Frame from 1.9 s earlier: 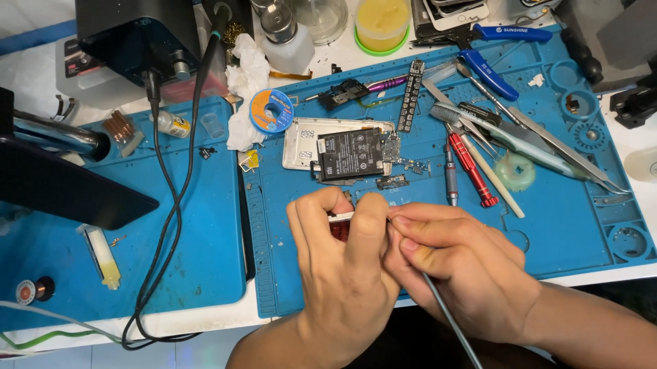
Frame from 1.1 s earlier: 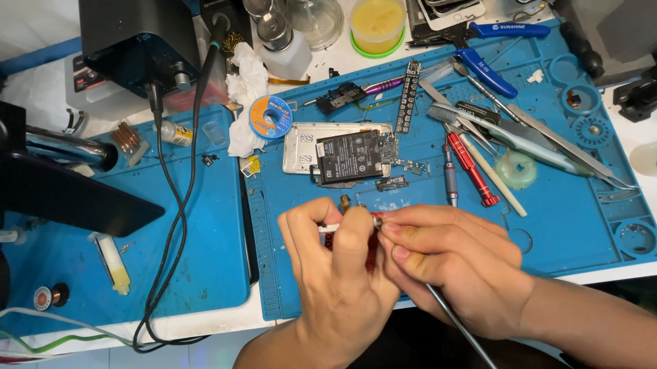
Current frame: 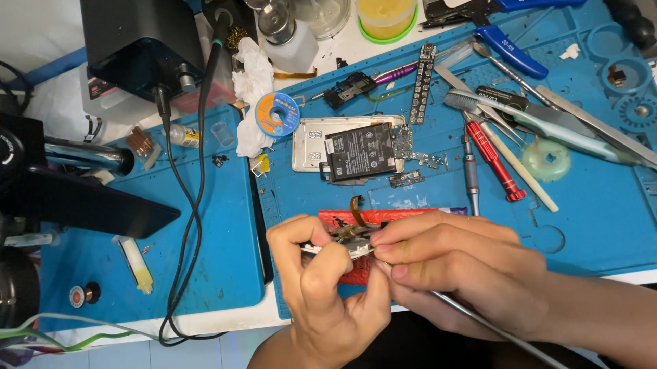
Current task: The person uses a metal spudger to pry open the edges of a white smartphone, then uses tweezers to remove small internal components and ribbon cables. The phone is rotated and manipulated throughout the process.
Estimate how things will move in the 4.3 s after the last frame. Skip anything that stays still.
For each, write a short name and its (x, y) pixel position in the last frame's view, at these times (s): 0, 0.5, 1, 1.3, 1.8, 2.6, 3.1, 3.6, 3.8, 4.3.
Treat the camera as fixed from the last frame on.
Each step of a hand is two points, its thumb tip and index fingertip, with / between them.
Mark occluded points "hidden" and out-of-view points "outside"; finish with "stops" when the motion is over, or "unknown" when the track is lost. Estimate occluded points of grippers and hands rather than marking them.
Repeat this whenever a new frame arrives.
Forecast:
white smartphone frame with ribbon cables: (347, 243) (347, 242) (346, 239) (346, 239) (354, 227) (374, 218) (379, 223) (384, 219) (388, 220) (400, 225)
metal spudger: (485, 322) (493, 297) (504, 285) (506, 283) (494, 250) (507, 245) (502, 255) (512, 253) (493, 240) (464, 247)
left hand: (367, 251)/(342, 254) (364, 249)/(340, 258) (365, 248)/(338, 257) (366, 247)/(339, 256) (369, 233)/(348, 227) (380, 231)/(369, 210) (371, 210)/(348, 219) (368, 202)/(344, 214) (370, 200)/(345, 215) (381, 211)/(360, 220)
right hand: (382, 293)/(393, 272) (379, 283)/(385, 267) (376, 277)/(392, 262) (376, 260)/(398, 259) (374, 241)/(395, 237) (391, 241)/(409, 237) (409, 247)/(413, 237) (421, 243)/(425, 237) (421, 244)/(427, 242) (467, 273)/(449, 229)

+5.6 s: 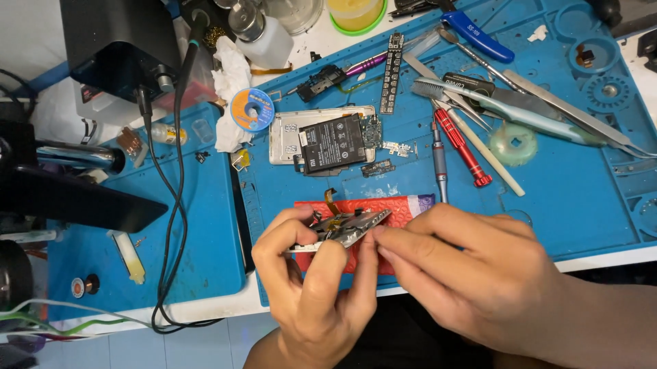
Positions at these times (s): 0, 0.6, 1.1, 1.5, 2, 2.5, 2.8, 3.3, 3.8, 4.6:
white smartphone frame with ribbon cables: (344, 230) (340, 229) (336, 228) (339, 228) (343, 229) (333, 237) (333, 237) (336, 237) (332, 236) (325, 195)
left hand: (366, 230)/(342, 247) (350, 230)/(348, 237) (349, 226)/(347, 230) (365, 234)/(351, 230) (351, 234)/(346, 230) (353, 251)/(333, 260) (354, 255)/(328, 265) (354, 259)/(325, 270) (352, 258)/(324, 271) (362, 204)/(344, 188)
right hand: (386, 248)/(376, 233) (379, 242)/(377, 232) (374, 244)/(376, 231) (363, 256)/(374, 232) (365, 251)/(368, 227) (361, 271)/(355, 248) (361, 269)/(352, 253) (361, 268)/(355, 260) (363, 256)/(391, 281) (389, 210)/(363, 193)

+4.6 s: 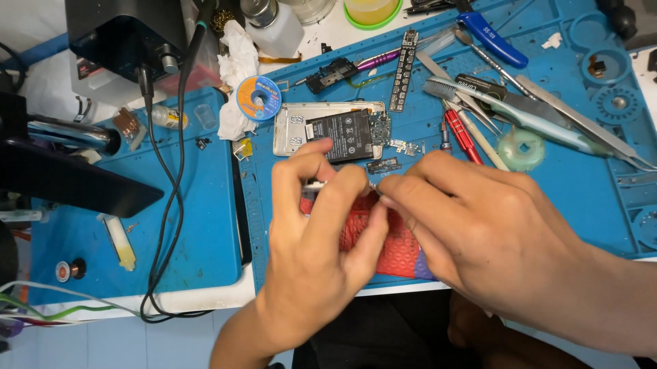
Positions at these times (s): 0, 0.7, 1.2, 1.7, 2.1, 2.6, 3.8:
white smartphone frame with ribbon cables: (344, 187) (333, 182) (317, 248) (308, 264) (298, 269) (300, 269) (311, 273)
metal spudger: hidden hidden (481, 147) (494, 155) stops
left hand: (383, 198)/(366, 180) (353, 174)/(320, 167) (302, 217)/(304, 178) (314, 223)/(315, 200) (313, 223)/(316, 211) (314, 211)/(320, 200) (309, 217)/(322, 209)
right hand: (407, 205)/(382, 187) (429, 234)/(411, 211) (442, 136)/(446, 124) (359, 244)/(371, 217) (324, 280)/(354, 244) (332, 250)/(343, 247) (366, 223)/(350, 211)

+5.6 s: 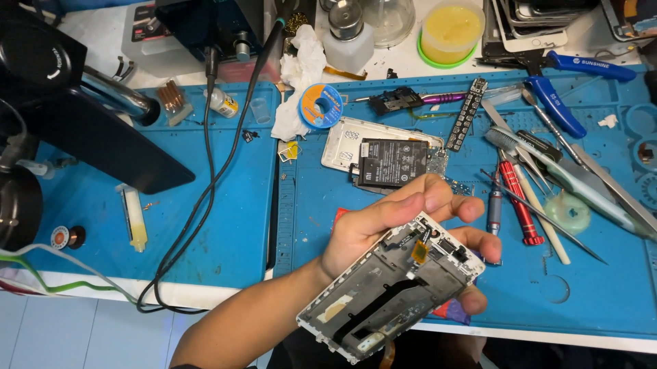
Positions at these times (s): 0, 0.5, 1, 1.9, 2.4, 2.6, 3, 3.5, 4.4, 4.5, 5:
white smartphone frame with ribbon cables: (390, 287) (395, 286) (404, 288) (423, 300) (418, 292) (416, 286) (413, 284) (420, 283) (469, 272) (471, 269) (440, 243)
left hand: (423, 203)/(424, 221) (431, 213)/(428, 218) (440, 218)/(438, 221) (445, 225)/(444, 233) (434, 201)/(438, 218) (430, 197)/(437, 214) (433, 197)/(435, 213) (434, 199)/(439, 213) (476, 268)/(502, 233) (471, 254)/(503, 232) (447, 172)/(498, 180)

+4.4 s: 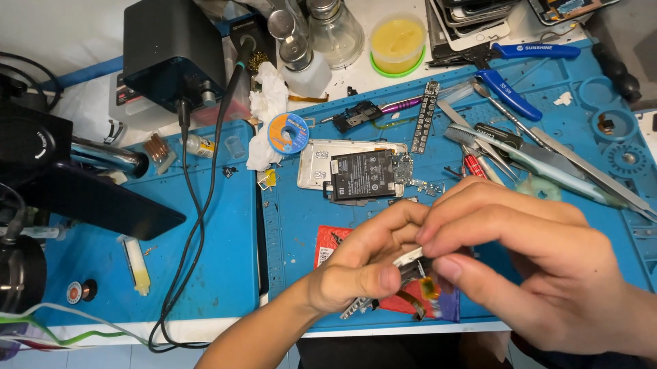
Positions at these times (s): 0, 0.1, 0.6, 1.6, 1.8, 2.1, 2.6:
white smartphone frame with ribbon cables: (395, 279) (401, 275) (383, 253) (391, 264) (390, 263) (390, 263) (347, 213)
left hand: (396, 275)/(438, 235) (392, 262)/(441, 233) (375, 187)/(433, 183) (384, 200)/(457, 221) (378, 198)/(456, 212) (371, 201)/(456, 212) (300, 190)/(369, 146)
right hand: (443, 260)/(430, 254) (452, 242)/(439, 234) (517, 168)/(505, 152) (477, 221)/(475, 205) (485, 210)/(490, 194) (489, 218)/(482, 196) (519, 180)/(513, 166)

